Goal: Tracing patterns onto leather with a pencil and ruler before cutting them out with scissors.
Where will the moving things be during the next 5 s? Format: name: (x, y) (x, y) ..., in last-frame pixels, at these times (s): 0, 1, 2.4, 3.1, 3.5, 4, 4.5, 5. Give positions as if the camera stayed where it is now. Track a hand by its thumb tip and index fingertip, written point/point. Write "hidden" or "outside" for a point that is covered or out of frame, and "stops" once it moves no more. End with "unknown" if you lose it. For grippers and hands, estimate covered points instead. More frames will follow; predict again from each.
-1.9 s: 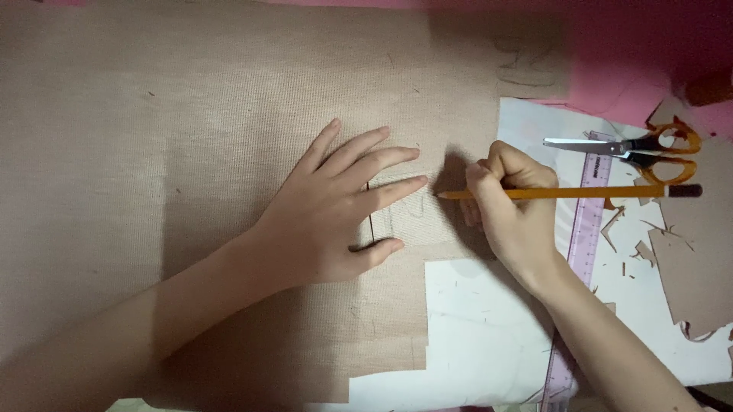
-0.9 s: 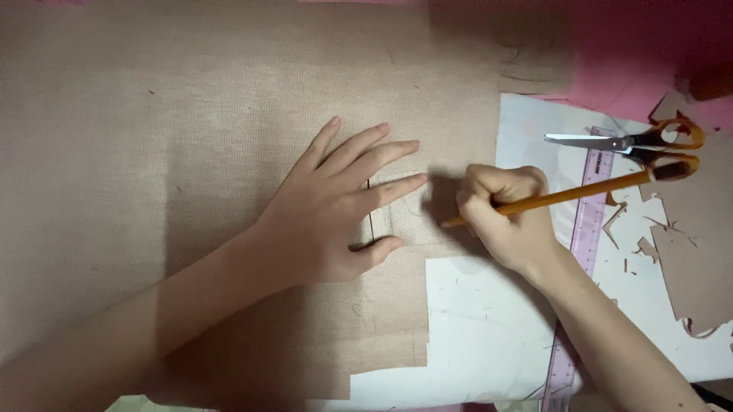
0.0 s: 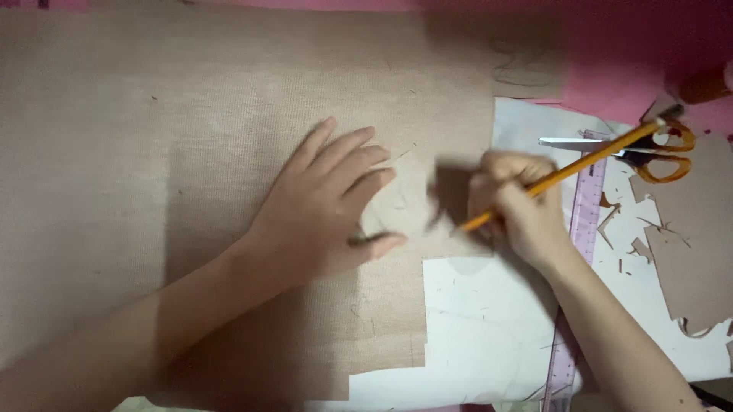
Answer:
orange pencil with dark end: (568, 171) (537, 215) (521, 207) (516, 214) (518, 211) (512, 194) (496, 219) (497, 216)
small brown rectangular piece with sketched pattern: (395, 197) (376, 223) (380, 220) (379, 220) (380, 219) (361, 199) stops
left hand: (405, 245)/(392, 176) (373, 257)/(375, 183) (386, 255)/(390, 176) (383, 254)/(388, 176) (381, 253)/(389, 177) (355, 192)/(375, 193) (357, 218)/(382, 189) (359, 217)/(377, 191)
right hand: (481, 200)/(509, 211) (438, 190)/(471, 201) (436, 177)/(464, 200) (430, 184)/(462, 208) (427, 190)/(457, 214) (425, 181)/(458, 187) (416, 186)/(449, 206) (409, 196)/(448, 216)

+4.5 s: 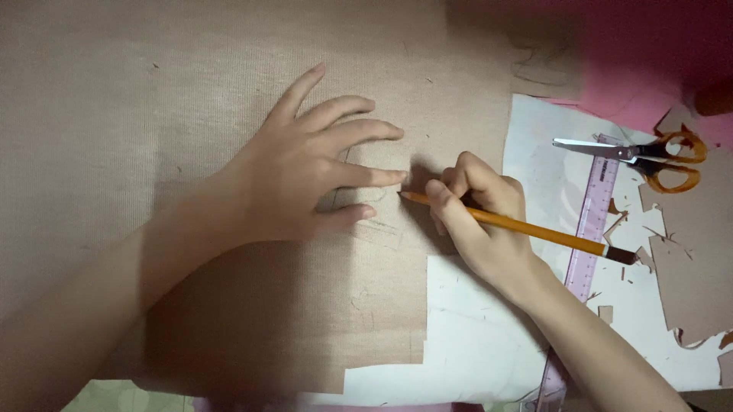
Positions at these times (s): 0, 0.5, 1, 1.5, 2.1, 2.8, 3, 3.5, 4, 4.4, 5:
orange pencil with dark end: (517, 225) (517, 222) (516, 215) (481, 240) (516, 228) (527, 240) (533, 217) (564, 170) (518, 231) (513, 230) (528, 232)
small brown rectangular piece with sketched pattern: (376, 198) (374, 196) (375, 196) (376, 206) (389, 180) stops
left hand: (369, 215)/(397, 186) (373, 214)/(392, 188) (371, 213)/(400, 179) (350, 139)/(359, 155) (359, 163)/(392, 161) stops
right hand: (434, 186)/(467, 209) (426, 196)/(465, 219) (422, 206)/(464, 224) (415, 219)/(391, 211) (401, 230)/(446, 259) (416, 227)/(456, 247) (422, 208)/(463, 237) (480, 180)/(497, 206) (409, 227)/(448, 251) (410, 239)/(453, 253) (426, 232)/(462, 249)

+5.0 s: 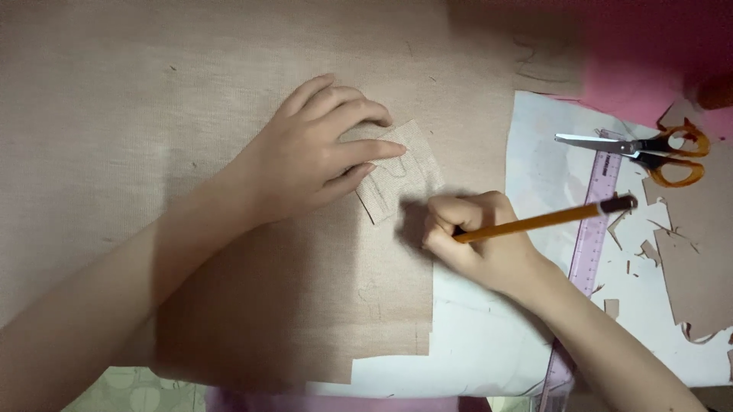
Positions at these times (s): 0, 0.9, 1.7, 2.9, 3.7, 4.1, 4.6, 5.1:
orange pencil with dark end: (528, 223) (538, 184) (601, 148) (597, 150) (595, 150) (596, 149) (598, 154) (522, 210)
small brown rectangular piece with sketched pattern: (394, 171) (395, 170) (393, 173) (392, 175) (391, 174) (392, 174) (394, 179) (401, 195)
left hand: (367, 159)/(396, 155) (367, 163)/(397, 154) (366, 162)/(396, 156) (365, 162)/(394, 158) (365, 162)/(393, 158) (364, 163)/(394, 158) (374, 191)/(397, 164) (377, 204)/(399, 182)
right hand: (429, 225)/(464, 241) (432, 191)/(451, 231) (540, 122)/(561, 157) (535, 125)/(558, 158) (533, 126)/(555, 155) (533, 125)/(553, 158) (543, 113)/(542, 150) (417, 190)/(455, 218)

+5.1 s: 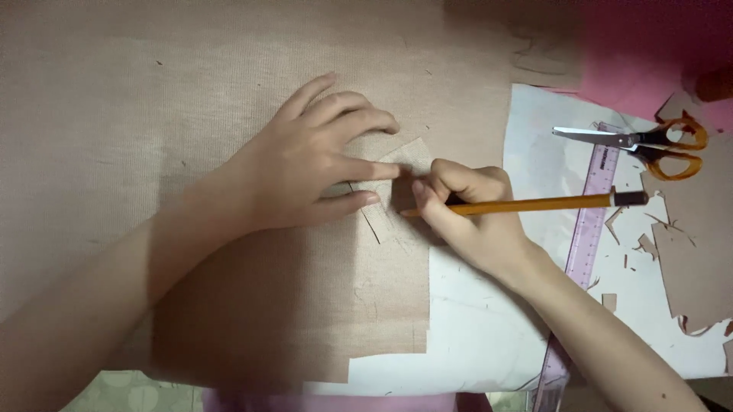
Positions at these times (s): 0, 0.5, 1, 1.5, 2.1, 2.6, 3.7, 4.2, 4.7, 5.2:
orange pencil with dark end: (523, 205) (527, 222) (553, 180) (512, 214) (524, 204) (580, 190) (531, 203) (528, 202) (525, 201) (524, 207)
small brown rectangular piece with sketched pattern: (400, 190) (397, 189) (397, 189) (395, 193) (397, 192) (387, 186) (386, 207) stops
left hand: (376, 200)/(398, 178) (376, 201)/(401, 174) (379, 191)/(411, 169) (372, 206)/(389, 201) (375, 206)/(401, 199) (386, 221)/(390, 180) (400, 255)/(393, 202) stops
right hand: (417, 185)/(455, 214) (409, 205)/(450, 229) (452, 155)/(489, 181) (408, 200)/(446, 225) (428, 199)/(461, 220) (501, 130)/(519, 168) (432, 185)/(468, 216) (428, 185)/(460, 214) (424, 185)/(456, 214) (429, 190)/(466, 209)

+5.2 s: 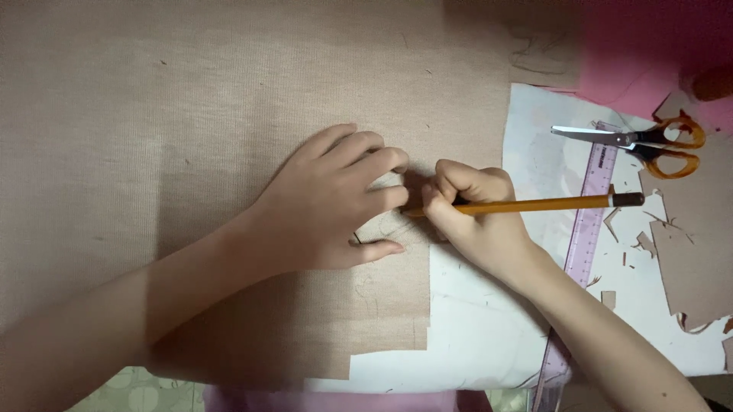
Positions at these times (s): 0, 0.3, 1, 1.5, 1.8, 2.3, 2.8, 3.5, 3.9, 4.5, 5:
orange pencil with dark end: (522, 206) (544, 193) (529, 189) (528, 189) (530, 187) (551, 185) (551, 183) (552, 188) (539, 193) (556, 178) (552, 189)
small brown rectangular piece with sketched pattern: (385, 204) (386, 205) (385, 203) (385, 203) (385, 203) (372, 174) (377, 173) (382, 180) stops
left hand: (403, 253)/(396, 199) (399, 258)/(401, 199) (402, 261)/(399, 176) (400, 260)/(407, 172) (402, 260)/(407, 170) (373, 201)/(401, 151) (371, 184)/(392, 170) (364, 201)/(394, 178) (369, 194)/(397, 200) (362, 186)/(400, 190) (375, 201)/(410, 179)
right hand: (429, 190)/(466, 208) (449, 175)/(476, 207) (434, 162)/(463, 196) (436, 159)/(461, 196) (432, 168)/(463, 201) (463, 144)/(494, 176) (465, 144)/(499, 175) (444, 172)/(481, 198) (437, 175)/(469, 206) (453, 167)/(484, 196) (453, 175)/(479, 205)

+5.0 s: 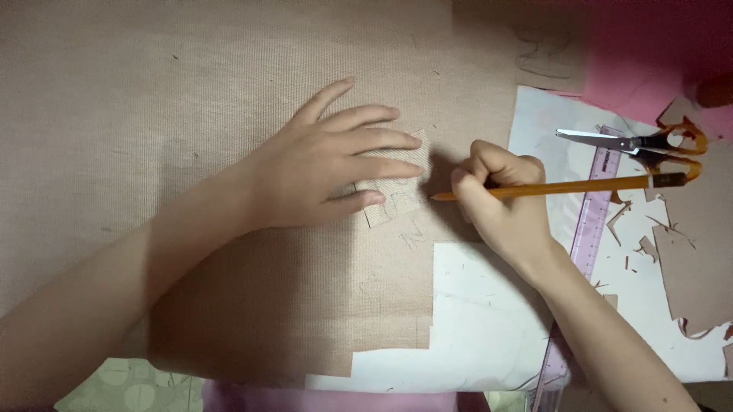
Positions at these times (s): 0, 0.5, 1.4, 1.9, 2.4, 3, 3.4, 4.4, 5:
orange pencil with dark end: (558, 188) (533, 199) (545, 215) (540, 193) (512, 215) (522, 216) (524, 222) (580, 174) (529, 214)
small brown rectangular piece with sketched pattern: (393, 179) (389, 180) (380, 183) (388, 207) (394, 205) (395, 205) (396, 205) (391, 211) (387, 211)
left hand: (383, 197)/(417, 176) (377, 204)/(421, 144) (368, 182)/(403, 155) (376, 201)/(402, 182) (385, 207)/(393, 187) (384, 207)/(393, 184) (386, 203)/(393, 183) (381, 197)/(376, 177) (377, 196)/(397, 189)
right hand: (460, 173)/(485, 202) (434, 180)/(471, 205) (450, 159)/(436, 184) (453, 156)/(467, 179) (427, 177)/(463, 202) (434, 188)/(470, 210) (438, 197)/(473, 217) (549, 120)/(538, 144) (431, 188)/(466, 211)

